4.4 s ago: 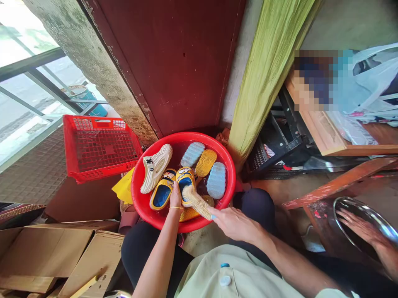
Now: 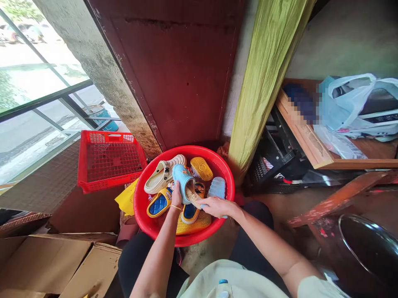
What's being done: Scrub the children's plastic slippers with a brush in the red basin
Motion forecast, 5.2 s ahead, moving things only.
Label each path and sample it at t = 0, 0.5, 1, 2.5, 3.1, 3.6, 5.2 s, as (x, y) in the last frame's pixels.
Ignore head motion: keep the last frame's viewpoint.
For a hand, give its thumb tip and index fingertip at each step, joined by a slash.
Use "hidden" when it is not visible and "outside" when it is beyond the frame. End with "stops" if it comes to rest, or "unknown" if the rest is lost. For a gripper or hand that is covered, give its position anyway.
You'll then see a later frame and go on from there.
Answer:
scrub brush with light blue handle: (197, 199) (216, 185) (215, 187) hidden (199, 186) (199, 186) (203, 176)
light blue cartoon slipper: (184, 181) (178, 166) (178, 171) (193, 181) (168, 185) (170, 183) (148, 195)
left hand: (178, 180)/(182, 179) (183, 177)/(170, 167) (177, 173)/(177, 170) (196, 195)/(186, 180) (153, 185)/(172, 176) (156, 182)/(173, 177) (185, 231)/(190, 210)
right hand: (205, 208)/(194, 204) (221, 195)/(219, 188) (220, 198)/(217, 191) (195, 170)/(195, 170) (172, 207)/(174, 186) (173, 218)/(166, 203) (202, 194)/(203, 188)

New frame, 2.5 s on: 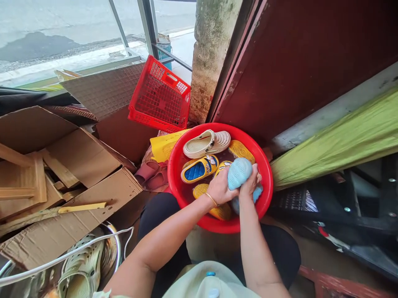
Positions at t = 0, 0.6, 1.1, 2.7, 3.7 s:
scrub brush with light blue handle: hidden (256, 189) (256, 189) (249, 175) (249, 189)
light blue cartoon slipper: (239, 175) (216, 163) (219, 162) (193, 162) (193, 162)
yellow slipper with green cartoon decoration: (211, 203) (211, 203) (211, 203) (212, 205) (230, 167)
left hand: (239, 192)/(233, 168) (207, 156)/(226, 157) (213, 156)/(226, 158) (201, 211)/(212, 195) (232, 170)/(224, 152)
right hand: (254, 167)/(245, 163) (216, 190)/(228, 171) (214, 203)/(214, 183) (238, 192)/(240, 185) (246, 180)/(241, 189)

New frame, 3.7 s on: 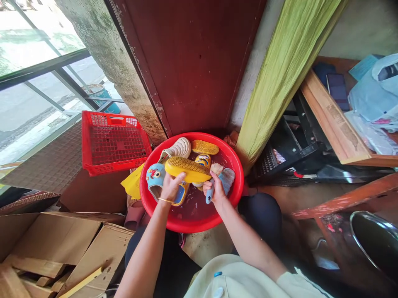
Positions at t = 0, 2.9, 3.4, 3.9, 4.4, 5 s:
scrub brush with light blue handle: (214, 177) (199, 192) (196, 187) (197, 184) (203, 195) (216, 167)
yellow slipper with green cartoon decoration: (188, 170) (180, 174) (181, 174) (184, 172) (186, 170) (180, 162)
left hand: (184, 172)/(177, 161) (174, 163)/(177, 161) (177, 166)/(179, 163) (175, 163)/(182, 165) (181, 164)/(181, 159) (177, 163)/(170, 157)
right hand: (210, 171)/(210, 181) (204, 196)/(195, 185) (196, 190)/(192, 186) (209, 190)/(199, 180) (213, 201)/(205, 190) (211, 182)/(214, 181)

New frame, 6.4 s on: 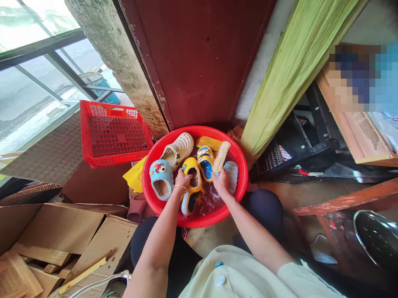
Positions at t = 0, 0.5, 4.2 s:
scrub brush with light blue handle: (220, 160) (208, 165) (220, 158)
yellow slipper with blue insole: (189, 201) (187, 202) (198, 206)
yellow slipper with green cartoon decoration: (192, 174) (194, 175) (220, 184)
right hand: (213, 173)/(216, 169) (202, 183)/(208, 172) (216, 172)/(218, 169)

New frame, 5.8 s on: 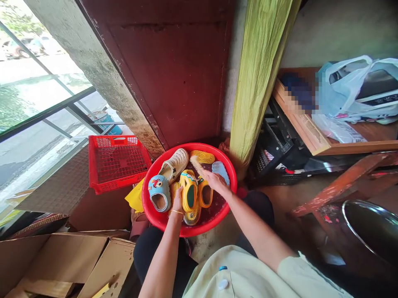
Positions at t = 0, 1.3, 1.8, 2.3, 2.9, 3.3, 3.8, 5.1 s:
scrub brush with light blue handle: (200, 168) (208, 183) (214, 173) (218, 167) (215, 171) (219, 166) (209, 166) (185, 195)
light blue cartoon slipper: (221, 174) (221, 174) (221, 174) (221, 174) (214, 190) (213, 188) (187, 176) (164, 178)
left hand: (184, 185)/(192, 185) (183, 183)/(186, 182) (185, 187)/(186, 190) (196, 186)/(190, 179) (205, 190)/(201, 180) (209, 191)/(206, 184) unknown
right hand: (206, 177)/(200, 169) (219, 189)/(213, 185) (220, 185)/(219, 174) (218, 179)/(226, 167) (213, 186)/(218, 177) (216, 179)/(217, 175) (201, 165)/(206, 170) (196, 204)/(188, 195)

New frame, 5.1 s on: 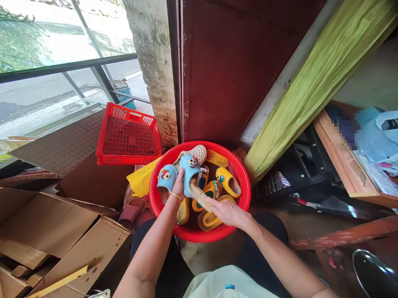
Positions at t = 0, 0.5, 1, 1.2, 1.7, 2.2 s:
scrub brush with light blue handle: (201, 197) (204, 192) (205, 193) (204, 191) (211, 191) (218, 190)
light blue cartoon slipper: (190, 173) (195, 175) (200, 178) (197, 178) (197, 174) hidden
right hand: (212, 210)/(204, 197) (202, 196)/(197, 195) (206, 199)/(200, 193) (201, 192)/(197, 193) unknown

